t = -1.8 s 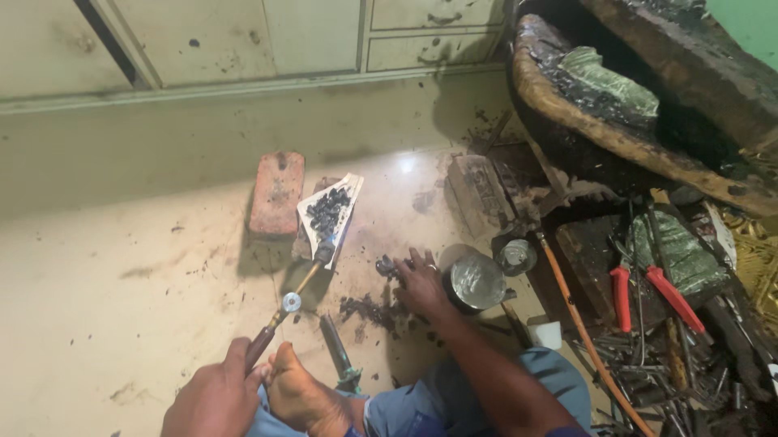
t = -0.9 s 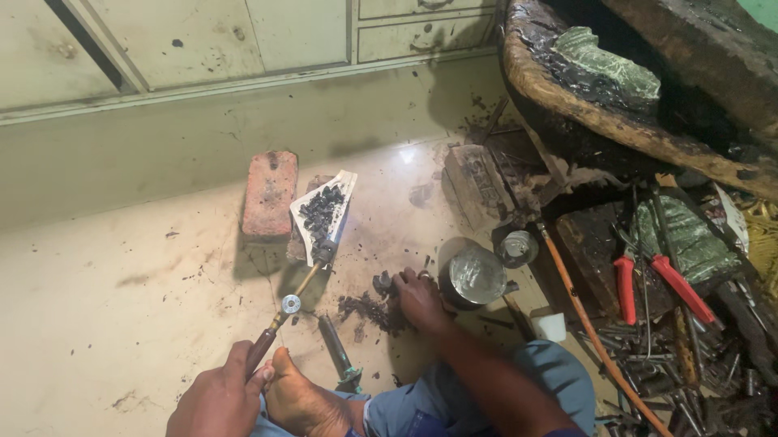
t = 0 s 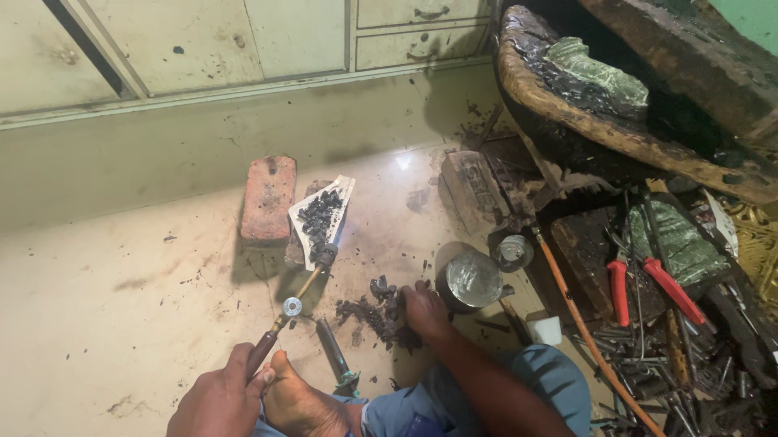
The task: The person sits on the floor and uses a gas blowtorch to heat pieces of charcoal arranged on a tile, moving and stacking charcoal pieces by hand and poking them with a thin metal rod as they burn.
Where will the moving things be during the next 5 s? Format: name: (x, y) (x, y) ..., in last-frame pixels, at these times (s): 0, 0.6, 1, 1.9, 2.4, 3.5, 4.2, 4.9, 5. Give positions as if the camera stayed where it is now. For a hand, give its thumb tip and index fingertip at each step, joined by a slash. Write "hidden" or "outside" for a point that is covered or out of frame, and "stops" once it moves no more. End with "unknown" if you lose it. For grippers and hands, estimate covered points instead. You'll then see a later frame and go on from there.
brass gas blowtorch: (292, 307) (292, 305) (288, 306) (218, 266) (277, 280) (288, 299) (286, 306) (299, 305) (295, 305)
small handful of charcoal pieces: hidden (424, 296) (430, 297) (329, 208) (331, 205) hidden hidden hidden hidden
left hand: (268, 372)/(249, 351) (269, 370)/(249, 346) (259, 373)/(243, 355) (216, 329)/(194, 318) (255, 343)/(238, 330) (266, 368)/(245, 353) (261, 376)/(240, 361) (274, 373)/(253, 359) (271, 375)/(250, 360)
right hand: (403, 305)/(404, 292) (419, 296)/(414, 287) (424, 294)/(424, 285) (328, 202)/(322, 194) (393, 244)/(386, 234) (430, 279)/(429, 266) (424, 286)/(419, 270) (391, 333)/(380, 314) (380, 343)/(367, 322)

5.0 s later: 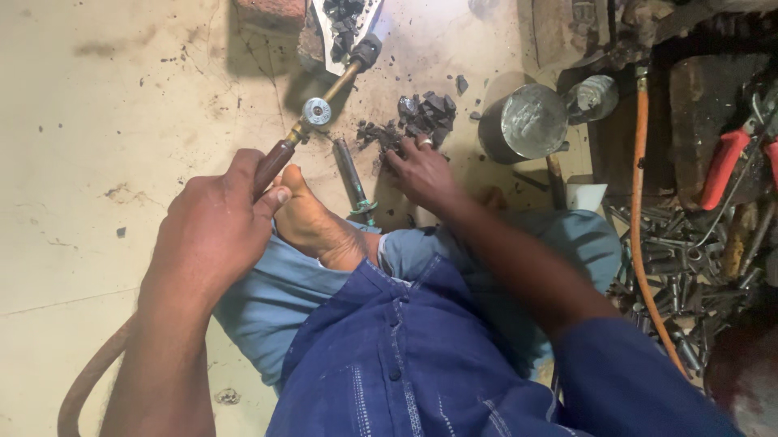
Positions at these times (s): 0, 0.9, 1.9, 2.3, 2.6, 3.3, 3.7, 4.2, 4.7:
brass gas blowtorch: (315, 113) (318, 115) (295, 121) (304, 122) (295, 138) (295, 142) (252, 104) (197, 89) (209, 93)
handful of charcoal pieces: hidden (396, 149) (401, 152) (403, 153) (407, 153) (438, 141) (420, 97) outside outside
left hand: (284, 192)/(258, 171) (286, 194)/(261, 172) (265, 198)/(240, 176) (270, 200)/(247, 168) (264, 211)/(240, 184) (265, 217)/(242, 192) (233, 187)/(206, 170) (190, 174)/(164, 164) (199, 175)/(175, 161)
right hand: (400, 177)/(388, 152) (436, 175)/(437, 167) (369, 162)/(358, 133) (394, 167)/(384, 139) (404, 155)/(396, 135) (447, 116)/(433, 125) (417, 68)/(413, 80) outside outside

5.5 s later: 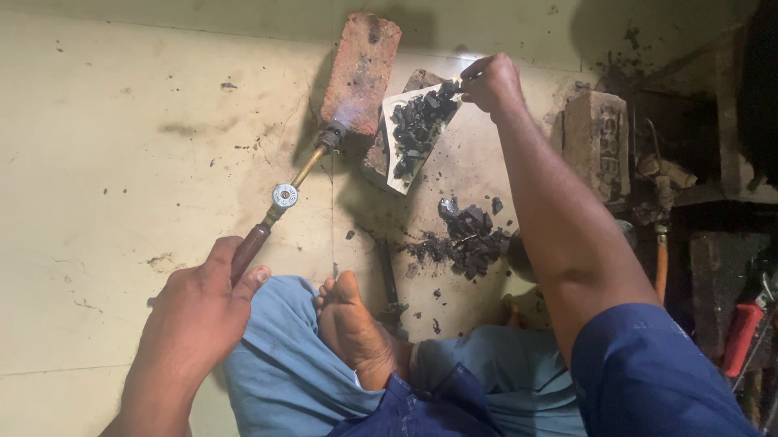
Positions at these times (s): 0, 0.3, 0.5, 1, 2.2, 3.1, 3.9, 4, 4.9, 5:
brass gas blowtorch: (284, 197) (286, 196) (288, 196) (297, 197) (426, 108) (379, 204) (309, 173) (296, 164) (331, 189) (342, 194)
thin metal rod: (749, 366) (749, 366) (749, 366) (749, 366) (749, 366) (749, 366) hidden hidden hidden (760, 352)
handful of charcoal pieces: (452, 89) (453, 89) (451, 91) (441, 104) (452, 103) (452, 103) hidden hidden hidden hidden
left hand: (262, 269)/(237, 251) (263, 269)/(239, 249) (265, 269)/(240, 249) (272, 269)/(248, 252) (392, 167)/(365, 149) (339, 273)/(311, 251) (279, 243)/(282, 200) (275, 231)/(274, 193) (290, 260)/(272, 226) (301, 265)/(278, 238)
right hand: (467, 82)/(463, 74) (462, 84)/(459, 79) (463, 90)/(461, 84) (454, 113)/(444, 98) (441, 260)/(443, 255) (457, 251)/(456, 244) (445, 255)/(445, 258) (445, 257)/(447, 254) (740, 343)/(737, 341) (726, 375)/(723, 371)

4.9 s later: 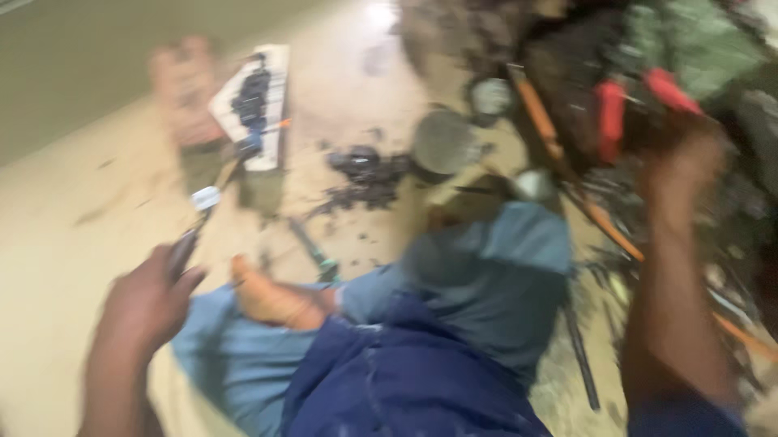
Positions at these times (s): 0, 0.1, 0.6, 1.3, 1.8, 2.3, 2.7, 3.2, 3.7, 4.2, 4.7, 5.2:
brass gas blowtorch: (205, 198) (210, 197) (210, 207) (210, 239) (210, 236) (208, 234) (203, 229) (205, 226) (190, 155) (206, 147) (212, 126) (212, 111)
thin metal rod: hidden (653, 124) (330, 160) (316, 172) (318, 164) (317, 137) (321, 163) (313, 174) (323, 113) (311, 129) (321, 98) (313, 107)
left hand: (198, 270)/(175, 252) (202, 269)/(179, 258) (203, 277)/(181, 262) (204, 309)/(182, 288) (205, 306)/(185, 287) (203, 304)/(181, 282) (201, 299)/(179, 277) (202, 298)/(179, 276) (200, 227)/(177, 214) (211, 214)/(188, 200) (215, 194)/(196, 185) (216, 178)/(197, 173)
right hand: (655, 127)/(654, 126) (648, 164)/(647, 162) (389, 191)/(379, 180) (370, 198)/(359, 186) (368, 189)/(359, 178) (370, 172)/(361, 160) (369, 194)/(361, 181) (370, 204)/(360, 192) (372, 147)/(361, 135) (364, 158)/(355, 148) (378, 141)/(364, 125) (363, 136)/(351, 126)

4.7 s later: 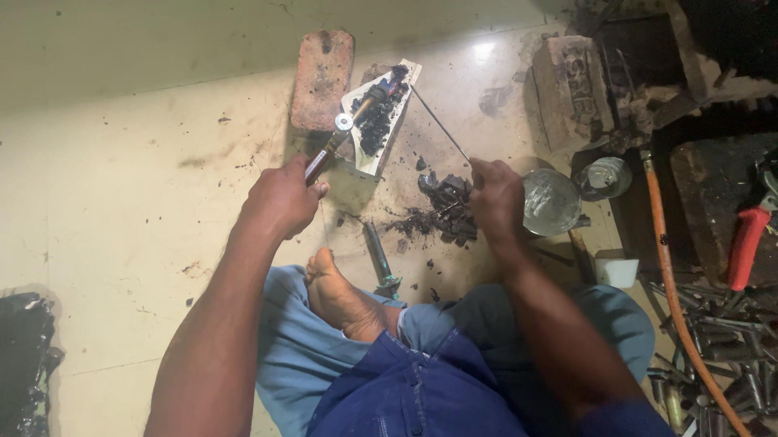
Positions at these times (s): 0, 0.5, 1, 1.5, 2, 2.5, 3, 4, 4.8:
brass gas blowtorch: (344, 123) (348, 110) (344, 115) (345, 114) (343, 115) (353, 121) (354, 119) (295, 158) (320, 168)
thin metal rod: (440, 124) (430, 129) (432, 95) (441, 93) (438, 106) (444, 110) (437, 113) (407, 142) (434, 133)
left hand: (325, 185)/(308, 170) (330, 171)/(312, 159) (329, 173)/(311, 158) (328, 177)/(313, 157) (328, 177)/(311, 157) (334, 182)/(317, 163) (335, 182)/(316, 158) (278, 222)/(259, 202) (297, 230)/(279, 205)
right hand: (480, 180)/(472, 161) (467, 171)/(459, 158) (469, 125)/(458, 115) (481, 137)/(471, 125) (476, 147)/(466, 135) (480, 149)/(472, 136) (476, 153)/(466, 138) (447, 186)/(436, 167) (467, 174)/(459, 162)

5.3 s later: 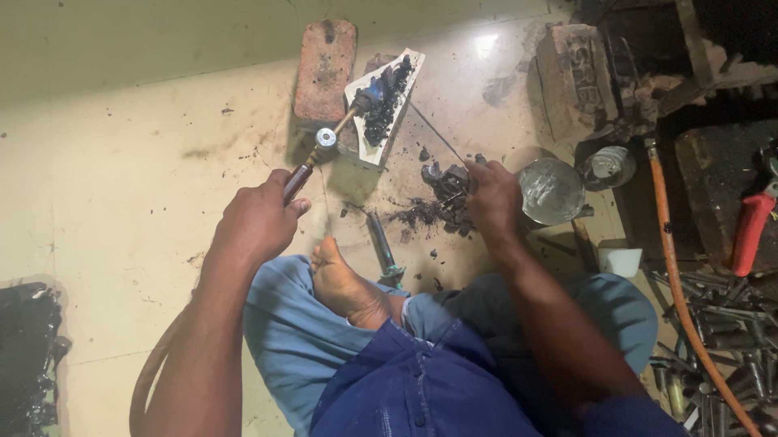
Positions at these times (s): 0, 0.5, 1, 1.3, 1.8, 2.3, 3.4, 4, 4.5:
brass gas blowtorch: (326, 138) (330, 141) (332, 136) (338, 138) (333, 139) (330, 141) (317, 172) (325, 181) (325, 190)
thin metal rod: (438, 132) (431, 118) (432, 128) (432, 121) (433, 116) (432, 118) (426, 124) (417, 127) (424, 150)
left hand: (307, 201)/(288, 183) (311, 203)/(292, 183) (313, 199)/(295, 178) (316, 200)/(297, 178) (313, 202)/(294, 180) (310, 205)/(291, 182) (294, 238)/(276, 210) (295, 245)/(281, 221) (295, 252)/(283, 229)
right hand: (475, 177)/(466, 162) (476, 150)/(467, 139) (473, 176)/(460, 152) (478, 169)/(463, 145) (479, 166)/(465, 141) (477, 165)/(462, 141) (469, 168)/(456, 145) (461, 166)/(448, 147) (461, 185)/(457, 174)

